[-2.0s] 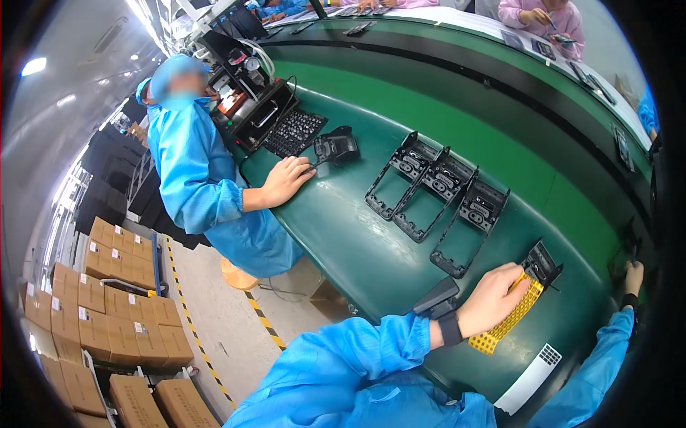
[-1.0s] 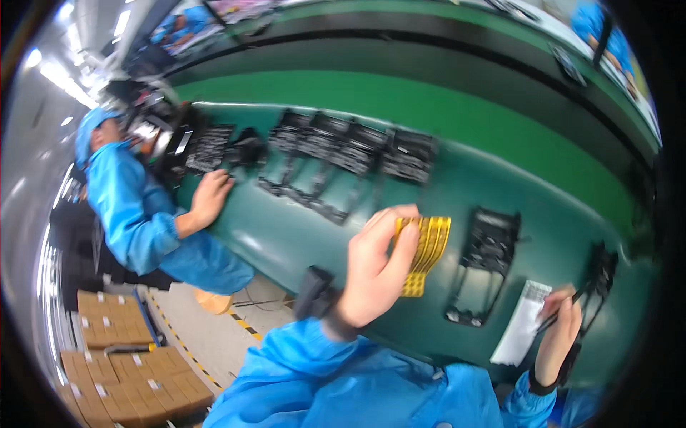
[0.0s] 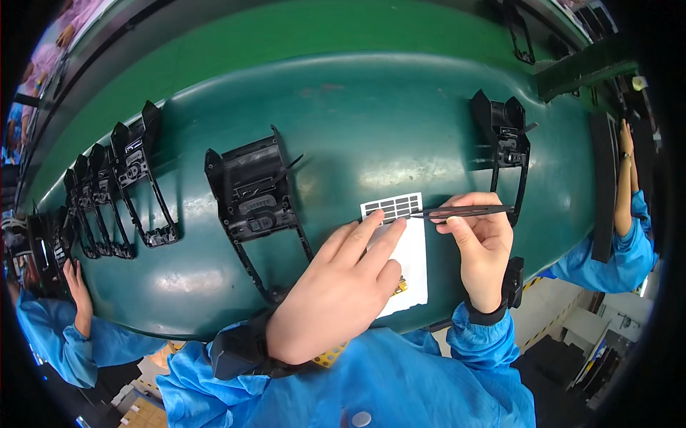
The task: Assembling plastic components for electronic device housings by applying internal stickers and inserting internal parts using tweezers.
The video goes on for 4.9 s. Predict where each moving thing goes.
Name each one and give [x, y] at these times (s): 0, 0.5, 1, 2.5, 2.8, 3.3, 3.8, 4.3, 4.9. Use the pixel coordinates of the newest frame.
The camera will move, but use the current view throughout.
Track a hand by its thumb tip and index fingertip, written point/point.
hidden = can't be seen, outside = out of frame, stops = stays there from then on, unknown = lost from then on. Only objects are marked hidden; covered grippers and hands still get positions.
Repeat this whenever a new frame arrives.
yellow sticker sheet: [334, 351] [406, 282] [344, 317] [278, 310] [280, 311] [270, 317] [258, 304] stops
black tweezers: [463, 212] [466, 212] [476, 216] [300, 233] [301, 233] [302, 240] [310, 246] [308, 247] [334, 203]
left hand: [380, 286]/[377, 276] [384, 279]/[381, 266] [329, 311]/[313, 312] [269, 303]/[267, 305] [271, 302]/[269, 304] [262, 295]/[264, 295] [242, 279]/[249, 276] stops
right hand: [450, 219]/[460, 200] [452, 217]/[459, 204] [464, 220]/[474, 201] [286, 240]/[291, 222] [287, 239]/[292, 222] [287, 245]/[290, 226] [297, 261]/[309, 227] [296, 260]/[313, 229] [326, 212]/[333, 186]

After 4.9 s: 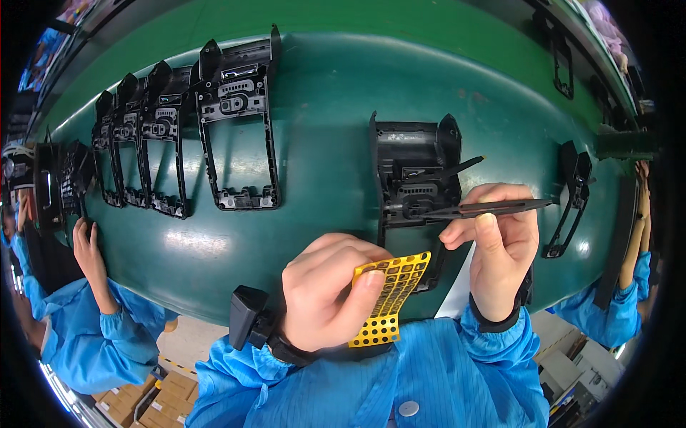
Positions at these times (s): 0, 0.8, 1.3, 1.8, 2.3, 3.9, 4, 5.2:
yellow sticker sheet: [390, 295] [388, 296] [394, 300] [411, 276] [352, 218] [483, 288] [483, 288] [488, 282]
black tweezers: [488, 209] [486, 212] [513, 259] [542, 95] [536, 48] [535, 231] stops
black plastic housing frame: [415, 195] [415, 195] [415, 195] [426, 180] [332, 108] [237, 116] stops
black plastic housing frame: [560, 57] [560, 57] [560, 57] [560, 57] [551, 28] [431, 189] stops
left hand: [376, 272]/[372, 269] [375, 272]/[372, 267] [385, 276]/[383, 273] [413, 234]/[411, 221] [350, 152]/[343, 137] [473, 282]/[471, 274] [473, 283]/[471, 274] [475, 269]/[473, 264]
right hand: [482, 216]/[486, 192] [472, 221]/[483, 198] [494, 255]/[503, 237] [566, 71]/[577, 77] [552, 67]/[558, 66] [526, 235]/[530, 221] [525, 234]/[529, 221] [531, 228]/[532, 217]

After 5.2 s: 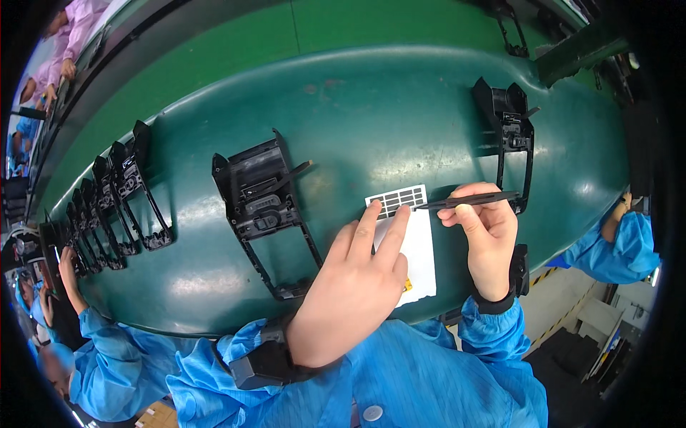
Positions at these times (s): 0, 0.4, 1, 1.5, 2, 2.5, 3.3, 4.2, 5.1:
yellow sticker sheet: [406, 286] [367, 294] [278, 309] [283, 301] [284, 302] [279, 298] [279, 290] stops
black tweezers: [467, 200] [480, 198] [310, 218] [309, 225] [309, 225] [311, 228] [306, 245] [336, 201] [331, 202]
left hand: [384, 273]/[377, 269] [349, 273]/[347, 273] [261, 280]/[276, 275] [269, 284]/[279, 280] [270, 285]/[280, 275] [270, 281]/[273, 273] [267, 276]/[274, 268] [260, 276]/[277, 270] [259, 276]/[276, 271]
right hand: [460, 204]/[458, 191] [477, 202]/[474, 188] [300, 232]/[298, 208] [301, 234]/[299, 211] [301, 235]/[299, 212] [303, 242]/[298, 216] [299, 257]/[302, 232] [328, 211]/[328, 189] [325, 212]/[325, 190]

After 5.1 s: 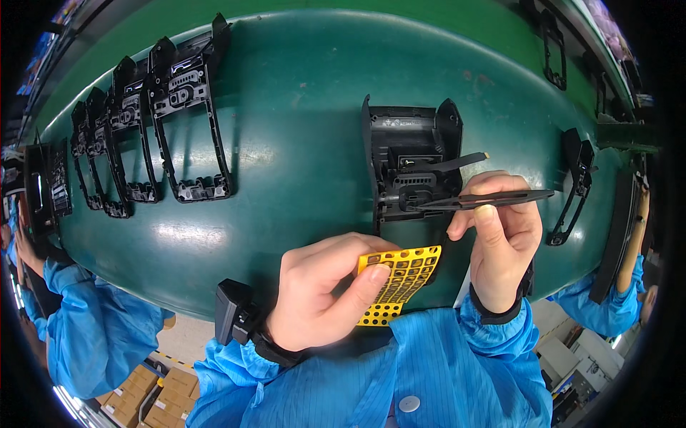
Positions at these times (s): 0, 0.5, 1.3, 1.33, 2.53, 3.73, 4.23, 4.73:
yellow sticker sheet: [397, 282] [396, 282] [394, 284] [394, 284] [349, 214] [427, 344] [426, 348] [431, 341]
black tweezers: [487, 200] [481, 216] [476, 253] [474, 255] [554, 38] [536, 228] stops
black plastic housing frame: [413, 185] [413, 185] [413, 185] [413, 185] [337, 104] [250, 112] stops
black plastic housing frame: [551, 47] [551, 47] [551, 47] [551, 47] [529, 28] [431, 191] stops
left hand: [384, 265]/[386, 258] [382, 264]/[385, 257] [382, 264]/[381, 253] [381, 264]/[380, 253] [325, 160]/[321, 153] [474, 276]/[471, 267] stops
right hand: [480, 208]/[479, 185] [465, 223]/[478, 198] [440, 240]/[452, 224] [439, 240]/[451, 226] [546, 49]/[552, 54] [524, 235]/[532, 220] [522, 230]/[526, 217] [528, 230]/[532, 218]

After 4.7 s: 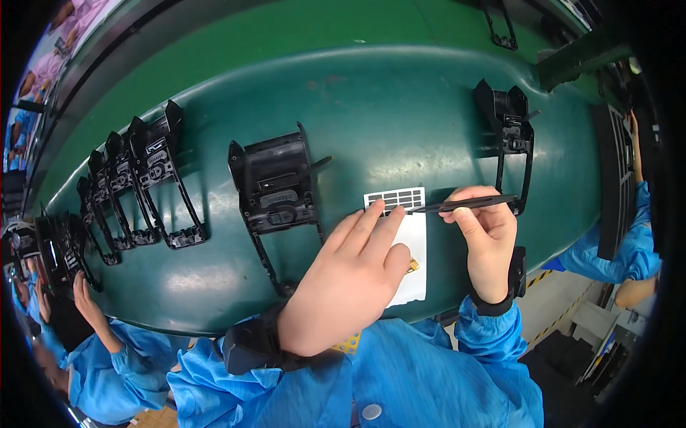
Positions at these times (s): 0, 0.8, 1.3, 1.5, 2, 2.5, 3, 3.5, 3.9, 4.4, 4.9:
yellow sticker sheet: [348, 343] [414, 278] [415, 276] [414, 277] [342, 314] [301, 300] [307, 296] [308, 296] [305, 296] [297, 294] [294, 293]
black tweezers: [463, 204] [462, 201] [460, 201] [462, 198] [482, 198] [330, 216] [327, 221] [327, 221] [329, 228] [326, 248] [322, 245]
left hand: [392, 269]/[384, 263] [390, 267]/[385, 255] [389, 264]/[384, 254] [389, 266]/[384, 254] [327, 283]/[326, 279] [286, 280]/[288, 279] [289, 281]/[294, 278] [290, 281]/[296, 277] [289, 279]/[292, 276] [282, 273]/[285, 276] [283, 272]/[285, 276]
right hand: [455, 211]/[456, 196] [451, 208]/[452, 195] [448, 208]/[449, 195] [451, 205]/[452, 193] [476, 203]/[477, 187] [316, 227]/[317, 206] [313, 230]/[312, 209] [312, 228]/[312, 211] [310, 236]/[311, 215] [313, 265]/[316, 236] [309, 261]/[311, 235]

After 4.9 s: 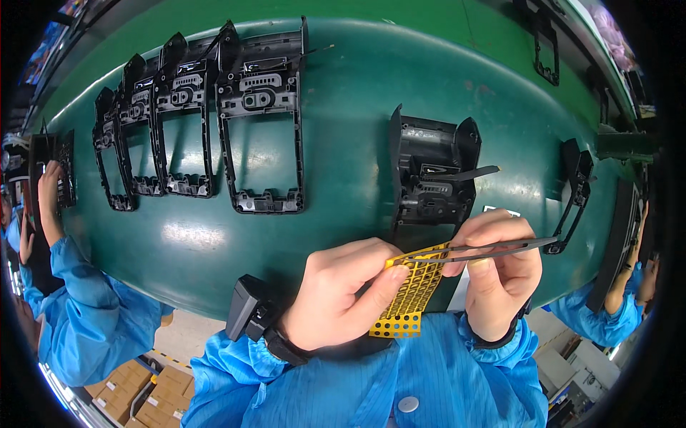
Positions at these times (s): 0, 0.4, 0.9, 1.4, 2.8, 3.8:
yellow sticker sheet: [411, 291] [415, 290] [412, 289] [412, 289] [408, 290] [400, 248]
black tweezers: [487, 250] [510, 218] [498, 211] hidden [487, 264] [507, 23]
black plastic housing frame: [433, 190] [433, 190] [433, 190] [433, 190] [433, 190] [414, 145]
black plastic housing frame: [543, 44] [543, 44] [543, 44] [543, 44] [543, 44] [479, 10]
left hand: [404, 268]/[397, 271] [402, 269]/[395, 269] [399, 268]/[394, 267] [401, 268]/[393, 268] [395, 265]/[388, 265] [396, 203]/[392, 194]
right hand: [471, 264]/[471, 238] [509, 224]/[508, 205] [487, 220]/[489, 199] unknown

